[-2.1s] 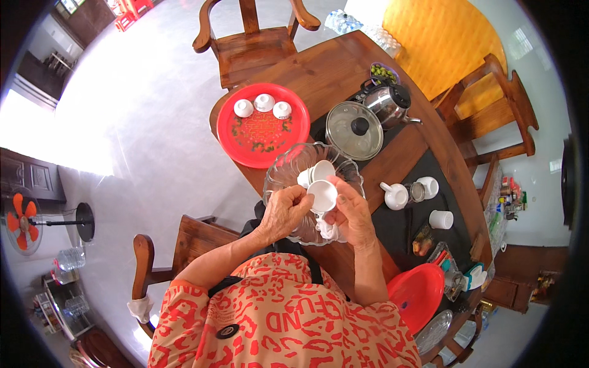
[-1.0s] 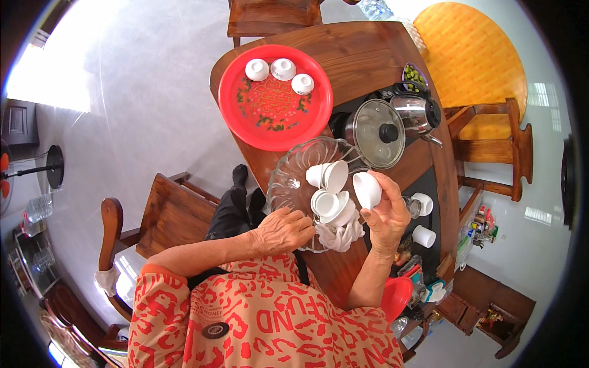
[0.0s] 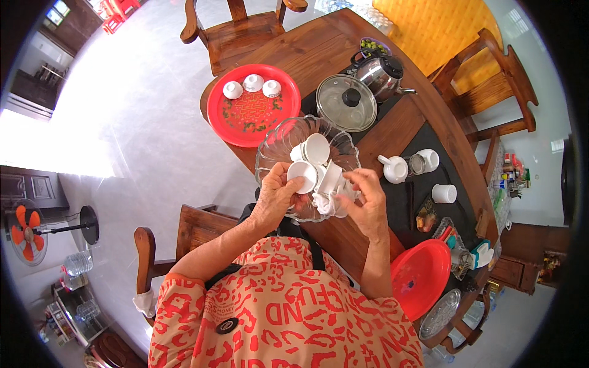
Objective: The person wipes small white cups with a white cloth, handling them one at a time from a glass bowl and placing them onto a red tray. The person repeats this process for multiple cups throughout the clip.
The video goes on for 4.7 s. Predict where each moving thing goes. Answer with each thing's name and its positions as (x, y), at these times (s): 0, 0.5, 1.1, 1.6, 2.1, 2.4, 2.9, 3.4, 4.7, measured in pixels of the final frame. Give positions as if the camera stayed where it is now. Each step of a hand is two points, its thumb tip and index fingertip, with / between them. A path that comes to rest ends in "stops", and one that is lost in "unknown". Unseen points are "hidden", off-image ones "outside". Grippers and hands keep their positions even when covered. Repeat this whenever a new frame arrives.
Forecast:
small white cup with dark lettering: (302, 176) (304, 177) (311, 175) (319, 173) (311, 180) (324, 174) (320, 160) (319, 162) (312, 168)
white cloth: (333, 202) (338, 197) (321, 170) (330, 167) (324, 170) (336, 166) (342, 168) (341, 160) (326, 169)
left hand: (302, 176)/(300, 173) (306, 177)/(307, 173) (313, 172)/(315, 165) (317, 173)/(325, 167) (320, 162)/(315, 158) (323, 166)/(318, 166) (315, 158)/(314, 151) (311, 154)/(323, 148) (305, 156)/(314, 156)
right hand: (334, 198)/(346, 175) (343, 203)/(349, 189) (319, 164)/(319, 154) (327, 170)/(328, 155) (317, 177)/(318, 160) (339, 151)/(333, 149) (330, 169)/(334, 157) (331, 159)/(342, 148) (325, 182)/(323, 162)

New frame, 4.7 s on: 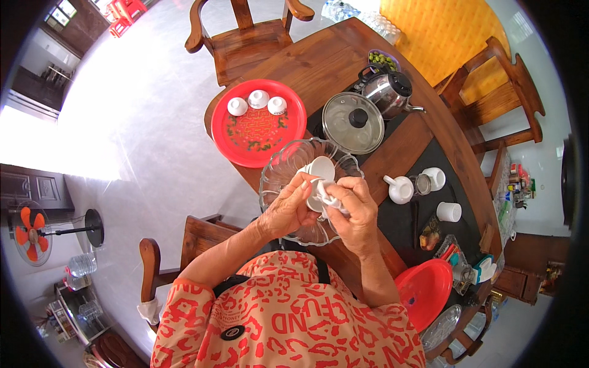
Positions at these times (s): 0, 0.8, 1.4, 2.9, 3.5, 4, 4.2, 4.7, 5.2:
small white cup with dark lettering: (316, 194) (315, 196) (315, 197) (309, 194) (313, 194) (310, 198) (308, 193) (308, 185) (309, 182)
white cloth: (329, 196) (326, 195) (322, 194) (321, 194) (325, 211) (330, 192) (324, 191) (324, 194) (328, 180)
left hand: (308, 183)/(318, 181) (310, 183)/(313, 189) (309, 183)/(312, 188) (301, 188)/(307, 184) (309, 195)/(311, 183) (315, 213)/(314, 188) (311, 206)/(314, 188) (307, 185)/(309, 174) (306, 176)/(302, 172)
right hand: (328, 209)/(327, 191) (323, 205)/(316, 192) (323, 199)/(320, 186) (321, 209)/(319, 189) (324, 218)/(324, 200) (326, 202)/(327, 182) (323, 196)/(326, 182) (316, 194)/(324, 181) (327, 185)/(333, 171)

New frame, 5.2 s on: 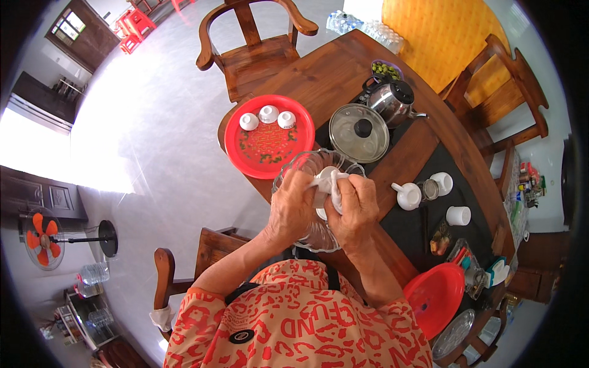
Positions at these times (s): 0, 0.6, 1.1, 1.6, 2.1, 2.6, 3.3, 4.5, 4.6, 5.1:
small white cup with dark lettering: (318, 190) (323, 201) (315, 208) (326, 200) (323, 202) (322, 200) (307, 204) (310, 194) (311, 193) (316, 199)
white cloth: (335, 188) (339, 186) (322, 206) (344, 201) (330, 194) (328, 191) (310, 205) (321, 206) (317, 218) (328, 190)
left hand: (315, 185)/(311, 181) (327, 193)/(328, 194) (320, 196)/(326, 193) (312, 193)/(325, 195) (330, 203)/(331, 187) (328, 203)/(328, 198) (300, 187)/(323, 186) (299, 175)/(333, 179) (301, 177)/(336, 182) (305, 181)/(324, 177)
right hand: (334, 193)/(339, 179) (335, 190)/(337, 175) (322, 214)/(319, 191) (342, 183)/(336, 174) (331, 203)/(329, 182) (331, 200)/(331, 179) (317, 214)/(311, 196) (320, 219)/(317, 199) (319, 223)/(315, 203) (332, 194)/(331, 177)

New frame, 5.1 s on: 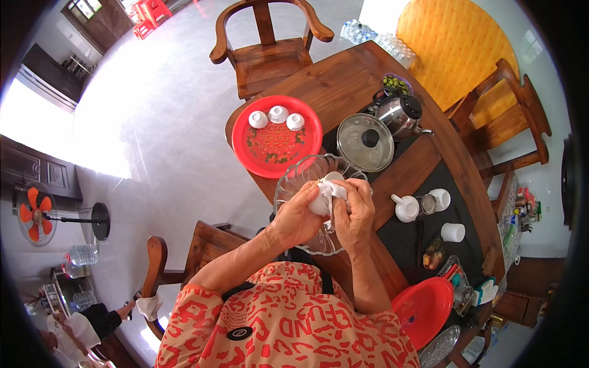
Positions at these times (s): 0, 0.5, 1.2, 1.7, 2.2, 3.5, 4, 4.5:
small white cup with dark lettering: (319, 201) (322, 178) (335, 198) (343, 203) (340, 206) (348, 202) (344, 193) (329, 204)
white cloth: (332, 193) (319, 215) (347, 215) (351, 215) (358, 211) (359, 208) (350, 211) (338, 225)
left hand: (311, 183)/(330, 181) (303, 173)/(323, 171) (333, 200)/(341, 186) (341, 203)/(347, 195) (340, 209)/(345, 196) (346, 216)/(342, 181) (343, 203)/(339, 180) (323, 206)/(332, 191)
right hand: (336, 198)/(337, 181) (323, 219)/(329, 200) (335, 215)/(339, 204) (345, 213)/(348, 201) (361, 214)/(364, 200) (371, 202)/(366, 184) (335, 216)/(344, 189) (335, 220)/(331, 205)

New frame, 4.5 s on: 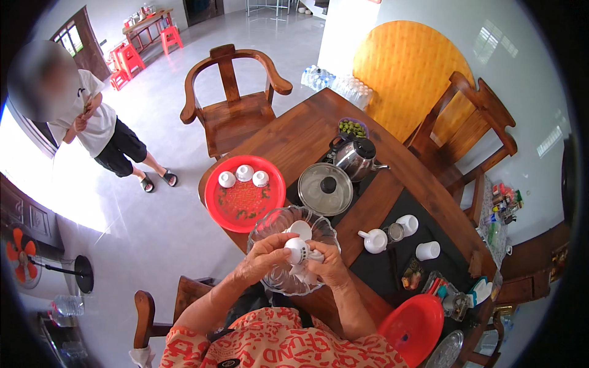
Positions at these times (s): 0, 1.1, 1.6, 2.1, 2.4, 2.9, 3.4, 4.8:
small white cup with dark lettering: (296, 250) (293, 238) (295, 236) (293, 230) (301, 235) (309, 239) (301, 236) (296, 244)
white cloth: (307, 267) (301, 235) (294, 233) (305, 227) (315, 235) (321, 240) (313, 243) (300, 262)
left hand: (291, 252)/(298, 238) (292, 243)/(300, 237) (299, 250)/(303, 246) (291, 234)/(297, 233) (297, 240)/(305, 235) (301, 243)/(310, 238) (294, 239)/(297, 224) (303, 253)/(302, 231)
right hand: (304, 263)/(299, 250) (305, 249)/(308, 230) (303, 245)/(301, 229) (304, 246)/(306, 225) (320, 242)/(320, 224) (330, 233)/(323, 223) (316, 242)/(318, 226) (303, 261)/(300, 245)

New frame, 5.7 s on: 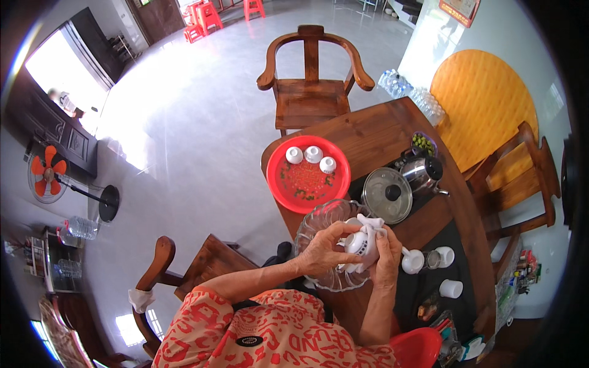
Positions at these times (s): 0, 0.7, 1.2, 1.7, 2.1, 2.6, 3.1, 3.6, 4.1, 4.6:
small white cup with dark lettering: (357, 244) (354, 227) (302, 196) (326, 183) (331, 182) stops
white cloth: (370, 243) (343, 266) (350, 258) (353, 259) (358, 258) (386, 271) (380, 284) stops
small white cup: hidden hidden hidden (343, 252) (343, 252) (343, 252) (341, 254) (332, 253) (347, 236) (352, 247)
left hand: (358, 262)/(362, 228) (355, 239)/(353, 211) (308, 206)/(298, 188) (328, 197)/(324, 178) (333, 196)/(328, 176) (321, 222)/(323, 214) (337, 251)/(327, 251) (326, 247)/(322, 246) (331, 236)/(339, 228) (340, 238)/(346, 232)
right hand: (380, 232)/(370, 224) (360, 247)/(348, 239) (365, 259)/(354, 243) (368, 262)/(355, 248) (373, 263)/(362, 249) (400, 274)/(393, 257) (394, 287)/(387, 268) (393, 286)/(385, 269) (392, 287)/(384, 269) (393, 288)/(390, 270)

